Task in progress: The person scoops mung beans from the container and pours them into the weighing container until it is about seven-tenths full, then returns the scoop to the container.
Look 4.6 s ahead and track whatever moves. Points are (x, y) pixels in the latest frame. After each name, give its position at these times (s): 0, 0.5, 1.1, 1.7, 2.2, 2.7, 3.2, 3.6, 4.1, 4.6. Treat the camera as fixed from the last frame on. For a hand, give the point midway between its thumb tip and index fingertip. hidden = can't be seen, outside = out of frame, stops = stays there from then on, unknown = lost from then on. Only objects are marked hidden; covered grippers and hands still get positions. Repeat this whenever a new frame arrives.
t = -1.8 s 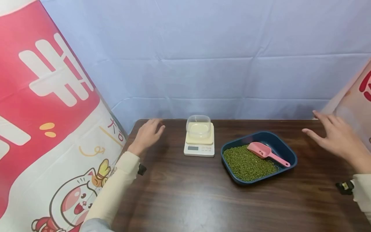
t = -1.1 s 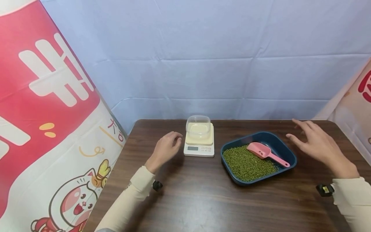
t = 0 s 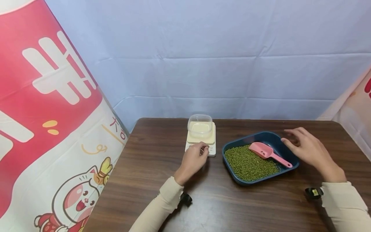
dark blue tray of mung beans: (261, 159) (261, 159) (261, 159) (260, 159) (259, 161) (255, 162) (251, 165) (249, 167) (244, 171) (237, 168)
left hand: (212, 147) (221, 150) (231, 153) (231, 156) (229, 156) (224, 154) (220, 154) (217, 156) (212, 158) (207, 154)
right hand: (287, 136) (287, 137) (286, 140) (285, 140) (284, 142) (283, 145) (280, 149) (277, 151) (272, 155) (265, 152)

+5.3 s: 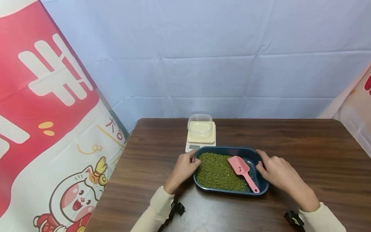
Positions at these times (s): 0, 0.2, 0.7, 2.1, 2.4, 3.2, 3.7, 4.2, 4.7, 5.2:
pink plastic scoop: (242, 169) (242, 169) (242, 169) (239, 162) (239, 162) (246, 162) (251, 163) (256, 164) (252, 166) (248, 164)
left hand: (203, 154) (203, 155) (202, 153) (203, 155) (202, 158) (202, 159) (202, 160) (202, 160) (202, 162) (202, 163)
right hand: (261, 157) (261, 157) (261, 157) (254, 167) (251, 165) (259, 166) (265, 166) (269, 166) (265, 167) (259, 166)

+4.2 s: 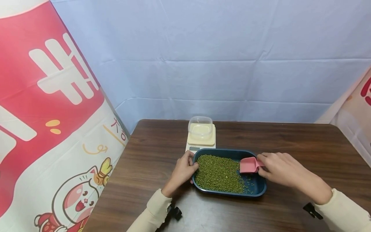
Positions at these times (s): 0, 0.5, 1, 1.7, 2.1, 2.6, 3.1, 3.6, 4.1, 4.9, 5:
pink plastic scoop: (252, 165) (248, 167) (244, 165) (239, 164) (237, 163) (233, 163) (228, 163) (225, 162) (222, 161) (219, 161) (218, 161)
right hand: (264, 167) (261, 168) (255, 167) (249, 166) (248, 165) (244, 165) (240, 164) (237, 163) (233, 162) (229, 161) (228, 161)

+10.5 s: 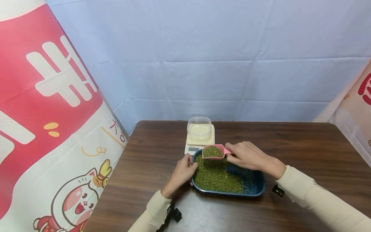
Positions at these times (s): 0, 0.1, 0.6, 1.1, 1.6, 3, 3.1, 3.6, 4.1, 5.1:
pink plastic scoop: (217, 152) (217, 151) (216, 145) (216, 139) (216, 133) (214, 125) stops
right hand: (234, 155) (234, 153) (232, 148) (232, 143) (231, 137) (228, 128) stops

